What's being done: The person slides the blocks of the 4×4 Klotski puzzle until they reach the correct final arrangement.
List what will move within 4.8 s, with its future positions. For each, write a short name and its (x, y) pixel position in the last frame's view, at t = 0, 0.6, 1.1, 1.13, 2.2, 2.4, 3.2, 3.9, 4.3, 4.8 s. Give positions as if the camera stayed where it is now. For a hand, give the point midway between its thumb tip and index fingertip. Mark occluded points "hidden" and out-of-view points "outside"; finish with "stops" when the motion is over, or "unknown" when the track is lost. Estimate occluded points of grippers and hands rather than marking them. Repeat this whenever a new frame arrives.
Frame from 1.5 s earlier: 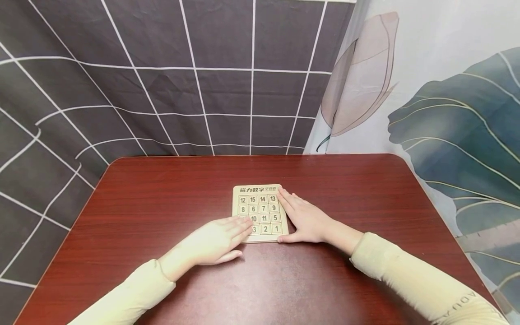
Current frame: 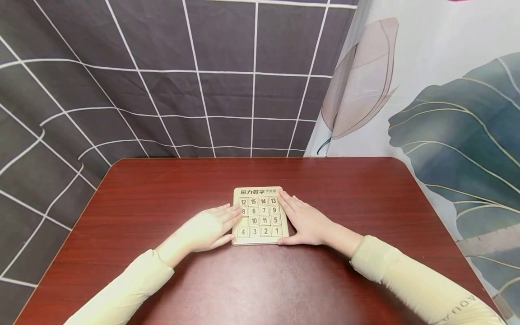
left hand: (241, 227) (241, 235) (242, 210) (243, 210) (251, 213) (254, 212) (254, 211) (256, 213) (256, 211) (273, 214)

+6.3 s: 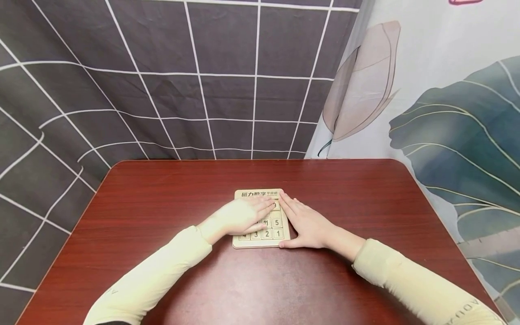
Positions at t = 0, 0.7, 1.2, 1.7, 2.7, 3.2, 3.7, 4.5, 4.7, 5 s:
wooden tile numbered 5: (277, 223) (276, 222) (276, 213) stops
wooden tile numbered 1: (278, 234) (278, 234) (278, 234) (277, 232) (277, 222) stops
wooden tile numbered 2: (267, 234) (267, 234) hidden hidden (267, 233) (276, 233) stops
wooden tile numbered 3: (256, 235) hidden hidden hidden hidden hidden (257, 233) (267, 233) stops
left hand: (274, 217) (275, 233) (275, 225) (275, 242) (268, 241) (273, 247) (262, 249) (263, 250) (253, 249) (242, 252)

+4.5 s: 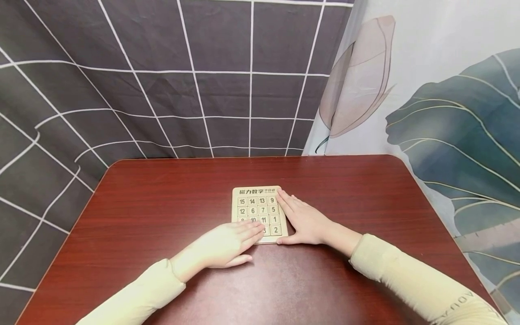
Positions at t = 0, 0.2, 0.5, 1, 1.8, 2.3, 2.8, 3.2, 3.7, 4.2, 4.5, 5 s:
wooden tile numbered 4: hidden hidden (242, 232) (252, 231) stops
wooden tile numbered 8: (242, 220) (242, 220) (242, 220) (242, 220) (242, 230) stops
wooden tile numbered 15: (242, 201) (242, 201) (242, 201) (242, 201) (242, 201) (242, 201) (242, 201) (242, 201) (241, 202) (242, 211) stops
left hand: (260, 247) (251, 246) (240, 249) (251, 249) (240, 245) (240, 232) (240, 232) (240, 231) (242, 216) (241, 223) (249, 214) (246, 212)

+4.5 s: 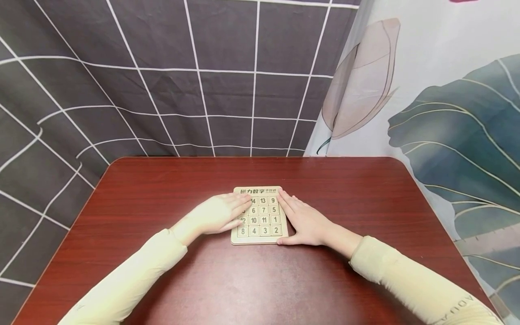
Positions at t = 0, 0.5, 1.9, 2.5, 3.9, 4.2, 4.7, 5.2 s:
left hand: (250, 214) (247, 212) (253, 211) (273, 210) (271, 212) (271, 215) (275, 233) (273, 223)

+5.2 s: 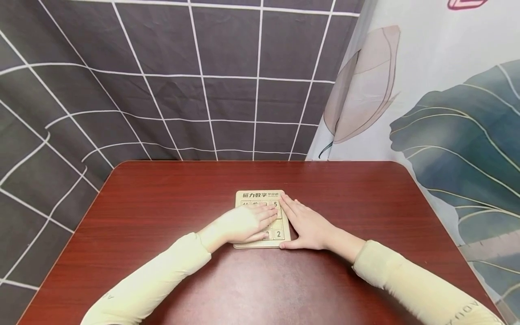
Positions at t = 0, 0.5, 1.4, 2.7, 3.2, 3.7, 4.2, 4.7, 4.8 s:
wooden tile numbered 4: hidden hidden hidden (257, 235) (267, 235) stops
wooden tile numbered 8: (245, 235) (245, 235) (245, 235) (245, 235) (245, 235) (245, 235) (253, 235) stops
wooden tile numbered 2: (279, 234) (278, 233) (277, 223) stops
left hand: (276, 227) (280, 246) (269, 242) (254, 251) (263, 251) (239, 251) (248, 252) (246, 243) (244, 241)

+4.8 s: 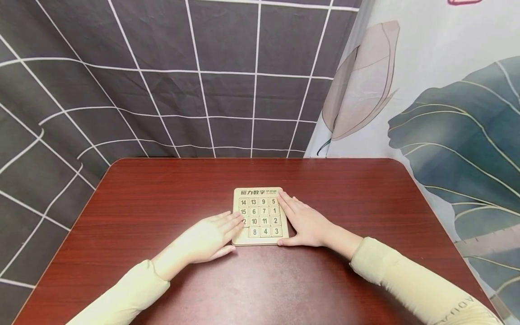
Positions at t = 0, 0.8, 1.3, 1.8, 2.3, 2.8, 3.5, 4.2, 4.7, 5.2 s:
wooden tile numbered 12: (243, 222) (243, 232) stops
wooden tile numbered 13: (253, 202) (253, 202) (253, 202) (253, 202) (253, 202) (253, 202) (253, 202) (242, 202) hidden hidden
wooden tile numbered 9: (263, 201) (263, 201) (263, 201) (263, 201) (263, 201) (263, 201) (263, 201) (263, 201) (263, 202) (252, 203)
left hand: (242, 238) (242, 241) (241, 226) (242, 233) (242, 214) (241, 227) (253, 214) (249, 211) (264, 214) (255, 213)

